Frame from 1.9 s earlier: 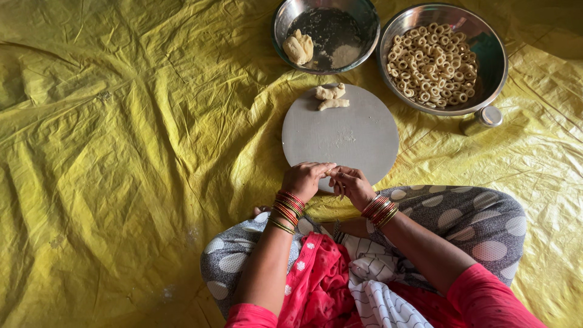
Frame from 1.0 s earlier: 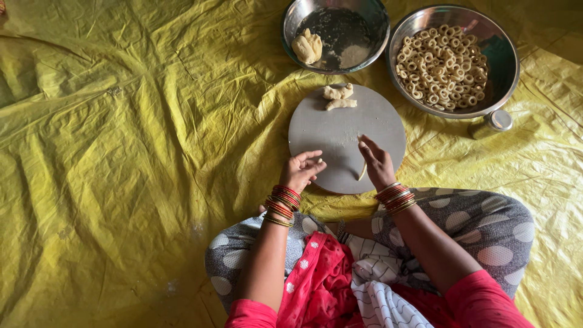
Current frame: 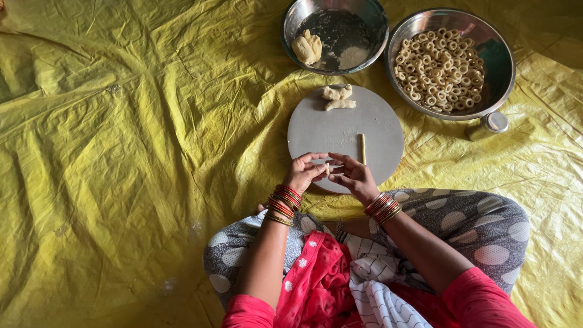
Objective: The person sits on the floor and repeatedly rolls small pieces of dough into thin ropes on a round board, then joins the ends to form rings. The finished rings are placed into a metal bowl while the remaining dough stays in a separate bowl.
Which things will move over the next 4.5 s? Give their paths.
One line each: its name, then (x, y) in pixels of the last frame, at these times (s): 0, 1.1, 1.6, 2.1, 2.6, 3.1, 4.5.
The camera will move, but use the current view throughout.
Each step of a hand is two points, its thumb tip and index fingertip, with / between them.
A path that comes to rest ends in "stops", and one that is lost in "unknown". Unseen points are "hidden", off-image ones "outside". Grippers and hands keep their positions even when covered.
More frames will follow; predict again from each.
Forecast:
right hand: (332, 177)/(331, 155) (335, 170)/(338, 164) (338, 170)/(338, 164) (347, 170)/(341, 166) (342, 165)/(332, 158) (341, 167)/(336, 164) (341, 167)/(336, 165)

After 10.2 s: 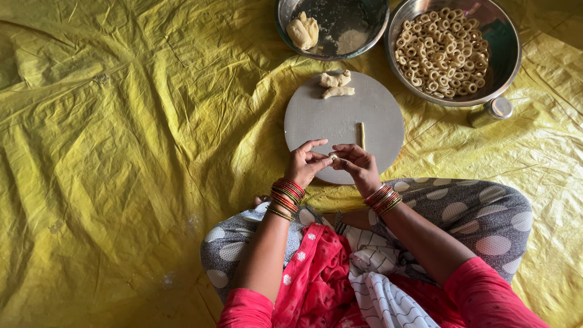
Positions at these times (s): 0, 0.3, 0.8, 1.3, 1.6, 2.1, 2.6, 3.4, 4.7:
small dough ring: (332, 158) (333, 158) (333, 159) (332, 158) (333, 158) (330, 161) (330, 162) (328, 164) (315, 162)
left hand: (330, 161)/(326, 141) (330, 161)/(327, 142) (328, 159)/(326, 142) (328, 161)/(324, 143) (329, 161)/(324, 144) (325, 156)/(325, 145) (326, 159)/(325, 145) (325, 161)/(323, 145) (315, 161)/(316, 155)
right hand: (339, 160)/(335, 149) (339, 159)/(336, 149) (341, 159)/(337, 148) (337, 161)/(335, 151) (337, 161)/(335, 150) (336, 161)/(334, 151) (335, 163)/(334, 150) (331, 166)/(331, 149) (350, 154)/(363, 148)

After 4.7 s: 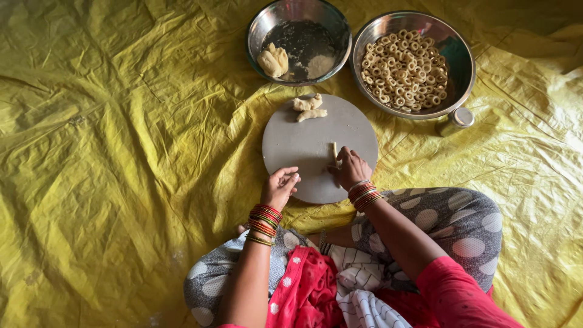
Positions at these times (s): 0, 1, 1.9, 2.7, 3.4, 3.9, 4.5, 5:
thin dough rope: (335, 155) (319, 171) (309, 176) (312, 176) (312, 179) (312, 174) hidden hidden
left hand: (296, 176)/(297, 171) (298, 172)/(301, 175) (303, 174)/(305, 168) (307, 176)/(311, 162) (306, 176)/(314, 163) (300, 177)/(296, 161) stops
right hand: (331, 167)/(342, 160) (325, 168)/(320, 168) (315, 179)/(310, 179) (316, 177)/(311, 182) (316, 182)/(311, 181) (318, 174)/(312, 171) (306, 183)/(312, 173) (311, 178)/(313, 172)

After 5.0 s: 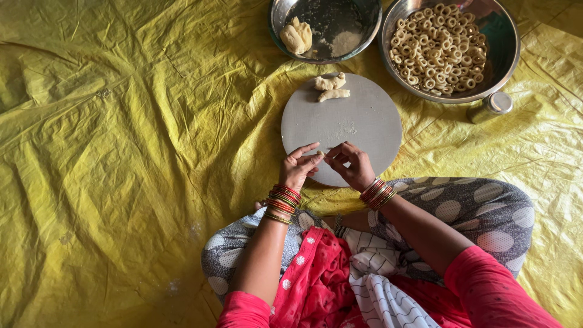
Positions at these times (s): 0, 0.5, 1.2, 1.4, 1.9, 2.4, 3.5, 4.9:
right hand: (328, 162)/(330, 156) (326, 166)/(327, 154) (330, 162)/(328, 158) (331, 163)/(330, 157) (332, 160)/(331, 156) (332, 159)/(330, 155) (338, 156)/(330, 142) (333, 159)/(328, 153)

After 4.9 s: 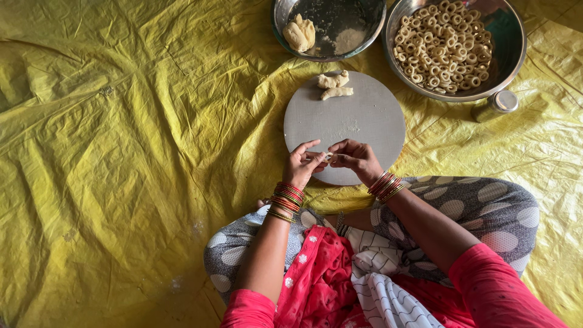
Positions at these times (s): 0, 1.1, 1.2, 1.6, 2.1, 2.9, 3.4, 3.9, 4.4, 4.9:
thin dough rope: (335, 156) (339, 147) (340, 146) (346, 147) (326, 154) stops
left hand: (323, 154)/(319, 142) (325, 158)/(324, 149) (323, 158)/(323, 149) (308, 157)/(310, 148) (317, 154)/(320, 151) (327, 162)/(327, 157) (328, 164)/(328, 160) (327, 159)/(327, 155) (323, 157)/(324, 155) (323, 156)/(322, 153)
right hand: (336, 157)/(331, 151) (341, 152)/(334, 147) (347, 144)/(342, 140) (349, 153)/(350, 145) (337, 158)/(336, 154) (337, 161)/(333, 149) (338, 156)/(337, 145) (337, 162)/(330, 148) (338, 157)/(335, 146) (339, 154)/(335, 148)

